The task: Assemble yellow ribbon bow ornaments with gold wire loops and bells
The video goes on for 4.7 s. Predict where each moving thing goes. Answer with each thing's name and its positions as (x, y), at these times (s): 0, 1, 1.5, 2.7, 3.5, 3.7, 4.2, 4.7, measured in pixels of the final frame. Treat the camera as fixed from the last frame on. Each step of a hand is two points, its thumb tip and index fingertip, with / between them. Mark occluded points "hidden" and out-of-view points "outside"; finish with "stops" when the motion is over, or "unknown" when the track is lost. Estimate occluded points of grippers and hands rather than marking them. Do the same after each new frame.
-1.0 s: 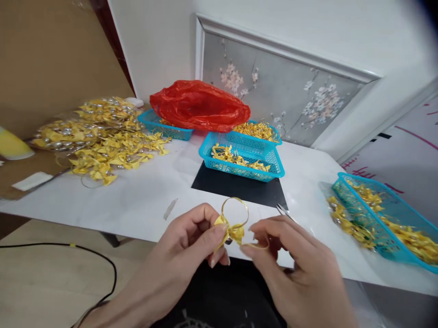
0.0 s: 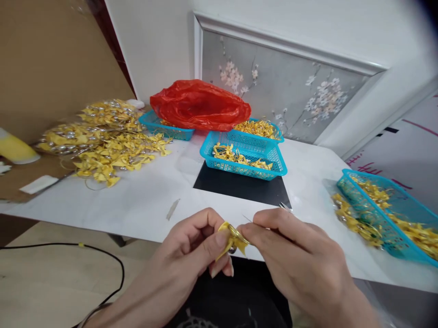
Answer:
left hand: (228, 229)/(225, 251) (228, 227)/(227, 244) (232, 226)/(226, 247) (227, 228)/(228, 242) (235, 240)/(236, 243) (240, 240)/(237, 241) (226, 231)/(231, 248) (221, 224)/(222, 238)
right hand: (254, 235)/(242, 243) (277, 254)/(264, 235) (242, 252)/(245, 223) (246, 266)/(234, 269) (249, 234)/(243, 243) (246, 234)/(242, 244) (249, 254)/(239, 257) (272, 227)/(266, 202)

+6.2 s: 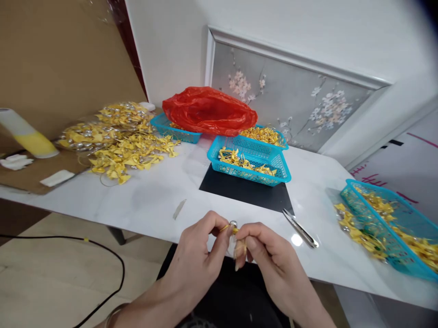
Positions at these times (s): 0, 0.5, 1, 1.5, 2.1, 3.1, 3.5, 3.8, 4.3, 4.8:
yellow ribbon bow ornament with gold loop and bell: (233, 229) (228, 221) (228, 219) (231, 222) (231, 223) (236, 237) (236, 241) (237, 241) (241, 250) (238, 245)
sewing needle with thread: hidden hidden hidden hidden hidden (277, 200) (277, 196) (278, 192) (278, 187) (262, 219)
left hand: (228, 227)/(231, 240) (225, 212)/(220, 231) (220, 218)/(223, 224) (224, 222)/(228, 229) (226, 221)/(228, 230) (228, 230)/(228, 244) (233, 233)/(236, 244) (236, 236)/(236, 245) (235, 240)/(233, 257) (237, 234)/(233, 249)
right hand: (247, 234)/(235, 241) (260, 231)/(254, 234) (238, 237)/(235, 246) (253, 238)/(247, 227) (252, 223)/(247, 233) (269, 224)/(266, 212) (245, 239)/(245, 259) (251, 235)/(244, 237) (278, 203)/(268, 203) (250, 242)/(246, 232)

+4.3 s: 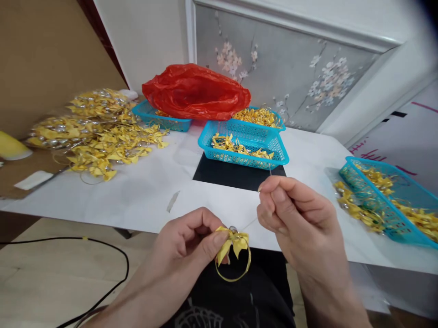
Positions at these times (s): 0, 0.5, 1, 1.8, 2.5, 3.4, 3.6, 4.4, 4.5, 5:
yellow ribbon bow ornament with gold loop and bell: (233, 241) (230, 237) (229, 235) (229, 244) (226, 242) (225, 242) (225, 241) (223, 233) (224, 233) (222, 237)
sewing needle with thread: (270, 170) (255, 207) (253, 201) (244, 200) (241, 201) (242, 202) (242, 201) (246, 196) (245, 199) (238, 211)
left hand: (226, 231)/(225, 249) (227, 225)/(225, 241) (224, 226)/(224, 211) (227, 231)/(234, 240) (225, 232)/(227, 240) (224, 232)/(231, 237) (225, 230)/(230, 238) (219, 227)/(225, 233) (220, 227)/(226, 231) (216, 229)/(220, 230)
right hand: (271, 188)/(259, 189) (243, 232)/(238, 223) (245, 232)/(237, 230) (240, 224)/(243, 237) (237, 228)/(235, 240) (234, 231)/(232, 234) (235, 228)/(234, 237) (240, 228)/(235, 231) (241, 227)/(237, 232) (276, 203)/(290, 163)

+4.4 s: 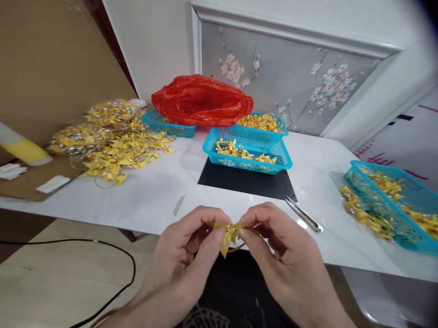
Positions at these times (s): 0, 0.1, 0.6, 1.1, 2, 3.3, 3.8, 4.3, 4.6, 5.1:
yellow ribbon bow ornament with gold loop and bell: (230, 234) (231, 234) (229, 238) (229, 236) (228, 237) (235, 235) (236, 228) (231, 224) (228, 227) (229, 233)
sewing needle with thread: (251, 200) (250, 202) (244, 214) (237, 226) hidden hidden hidden hidden hidden hidden
left hand: (226, 229)/(232, 234) (226, 228)/(232, 232) (223, 231)/(227, 232) (220, 229)/(224, 224) (222, 229)/(224, 230) (224, 230)/(232, 253) (236, 236)/(237, 260) (232, 238)/(238, 253) (225, 241)/(228, 254) (222, 236)/(228, 247)
right hand: (245, 230)/(241, 233) (247, 229)/(243, 234) (280, 206)/(293, 168) (261, 225)/(241, 225) (261, 227)/(238, 229) (279, 209)/(277, 221) (217, 263)/(217, 263) (232, 272)/(220, 294) (249, 233)/(233, 233) (255, 228)/(239, 227)

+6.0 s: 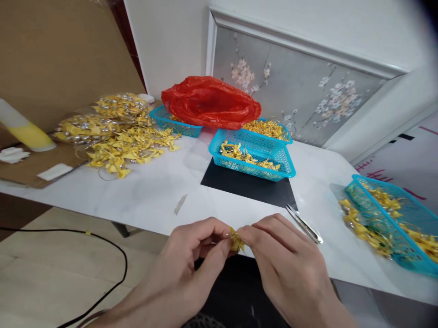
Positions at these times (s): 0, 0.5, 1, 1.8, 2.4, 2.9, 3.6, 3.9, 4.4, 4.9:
yellow ribbon bow ornament with gold loop and bell: (236, 240) (234, 232) (233, 233) (238, 231) (232, 219) (229, 220) (230, 220) (238, 227) (242, 238) (236, 235)
left hand: (233, 238)/(238, 254) (230, 235)/(232, 248) (226, 234)/(231, 242) (238, 237)/(242, 254) (229, 233)/(244, 242) (225, 233)/(240, 242) (224, 235)/(238, 247) (229, 238)/(233, 255) (227, 240)/(227, 260) (218, 234)/(222, 253)
right hand: (254, 234)/(236, 236) (258, 232)/(241, 229) (259, 230)/(241, 233) (247, 232)/(239, 239) (244, 233)/(231, 234) (244, 233)/(232, 237) (243, 229)/(235, 243) (251, 224)/(248, 229) (254, 217)/(252, 224) (257, 220)/(252, 213)

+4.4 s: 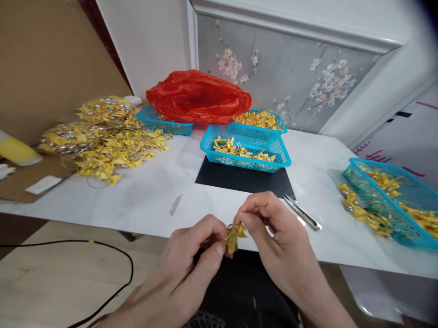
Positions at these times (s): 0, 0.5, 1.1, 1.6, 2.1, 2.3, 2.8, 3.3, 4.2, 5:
yellow ribbon bow ornament with gold loop and bell: (234, 236) (228, 233) (224, 236) (226, 236) (231, 231) (230, 231) (225, 226) (224, 235) (224, 224) (220, 230)
left hand: (219, 238)/(220, 259) (211, 234)/(216, 253) (223, 238)/(219, 250) (219, 225)/(215, 247) (224, 228)/(219, 237) (221, 230)/(224, 236) (228, 222)/(221, 226) (226, 223)/(217, 230) (218, 219)/(219, 226) (229, 226)/(225, 236)
right hand: (245, 213)/(242, 221) (249, 215)/(242, 210) (238, 235)/(229, 244) (239, 231)/(231, 244) (241, 227)/(233, 240) (241, 228)/(233, 237) (239, 228)/(227, 229) (237, 209)/(234, 179) (269, 211)/(267, 175) (290, 194)/(286, 178)

